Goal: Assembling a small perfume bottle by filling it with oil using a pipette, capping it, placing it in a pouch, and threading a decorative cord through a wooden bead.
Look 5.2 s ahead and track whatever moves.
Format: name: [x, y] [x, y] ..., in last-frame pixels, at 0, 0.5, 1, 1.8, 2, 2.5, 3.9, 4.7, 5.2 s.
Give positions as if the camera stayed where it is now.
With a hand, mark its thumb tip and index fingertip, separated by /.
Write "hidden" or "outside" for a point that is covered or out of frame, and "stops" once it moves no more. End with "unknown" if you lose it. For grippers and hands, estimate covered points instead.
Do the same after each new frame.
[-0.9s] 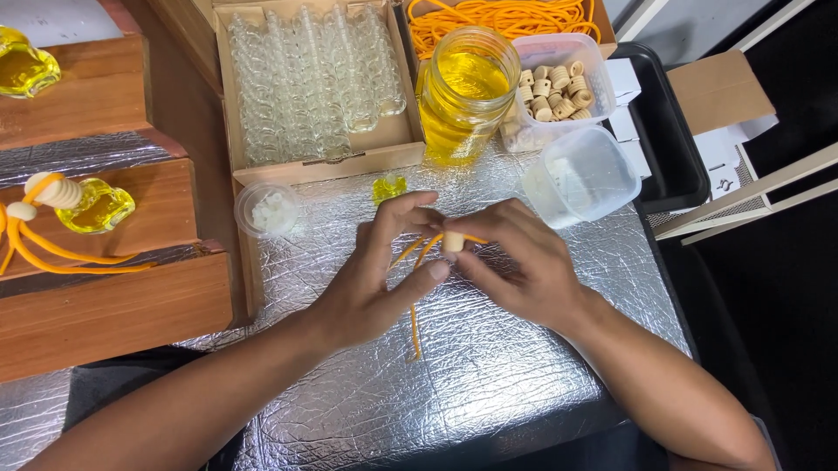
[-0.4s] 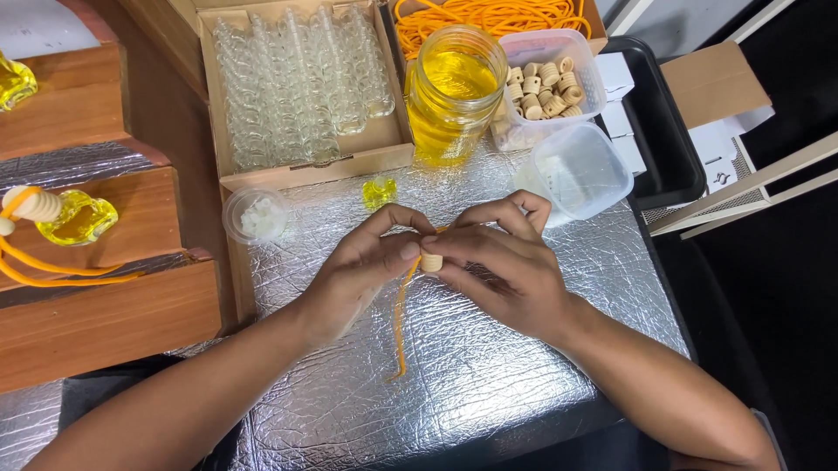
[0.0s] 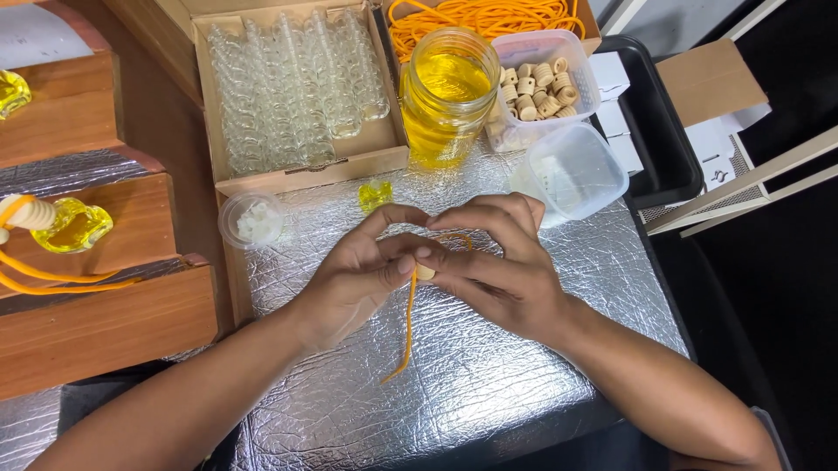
orange cord: [412, 283] [415, 279] [433, 252] [440, 246] [431, 261] [421, 262] [423, 251] [414, 257] [413, 278]
wooden bottle cap: [424, 270] [425, 262] [456, 235] [455, 221] [438, 238] [429, 241] [461, 228] [457, 232] hidden
left hand: [416, 262]/[426, 222] [415, 257]/[421, 225] [416, 252]/[457, 275] [402, 258]/[388, 329] [399, 244]/[413, 241] [403, 243]/[416, 228] [414, 265]/[433, 230] [398, 250]/[426, 218] [411, 253]/[444, 221]
right hand: [426, 271]/[422, 265] [421, 279]/[412, 250] [448, 246]/[446, 220] [453, 229]/[445, 203] [443, 240]/[422, 221] [429, 250]/[425, 228] [445, 229]/[445, 210] [441, 233]/[439, 215] [419, 266]/[422, 248]

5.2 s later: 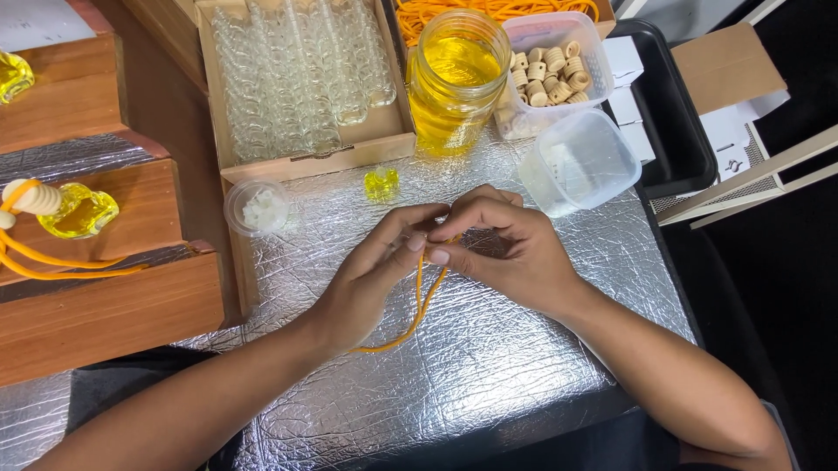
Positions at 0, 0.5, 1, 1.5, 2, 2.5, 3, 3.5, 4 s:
orange cord: [420, 266] [421, 273] [428, 261] [441, 242] [450, 251] [447, 251] [448, 251] [442, 249] [429, 285]
left hand: [418, 241]/[452, 209] [419, 244]/[459, 222] [416, 248]/[461, 226] [428, 256]/[459, 235] [469, 339]/[475, 350] [467, 359]/[471, 369] [456, 393]/[460, 392] [461, 379]/[464, 386] [428, 256]/[435, 225]
right hand: [426, 255]/[429, 236] [429, 260]/[434, 243] [432, 248]/[433, 227] [460, 203]/[466, 186] [462, 198]/[466, 185] [462, 202]/[470, 191] [465, 197]/[470, 189] [465, 195]/[470, 187] [442, 222]/[443, 210]

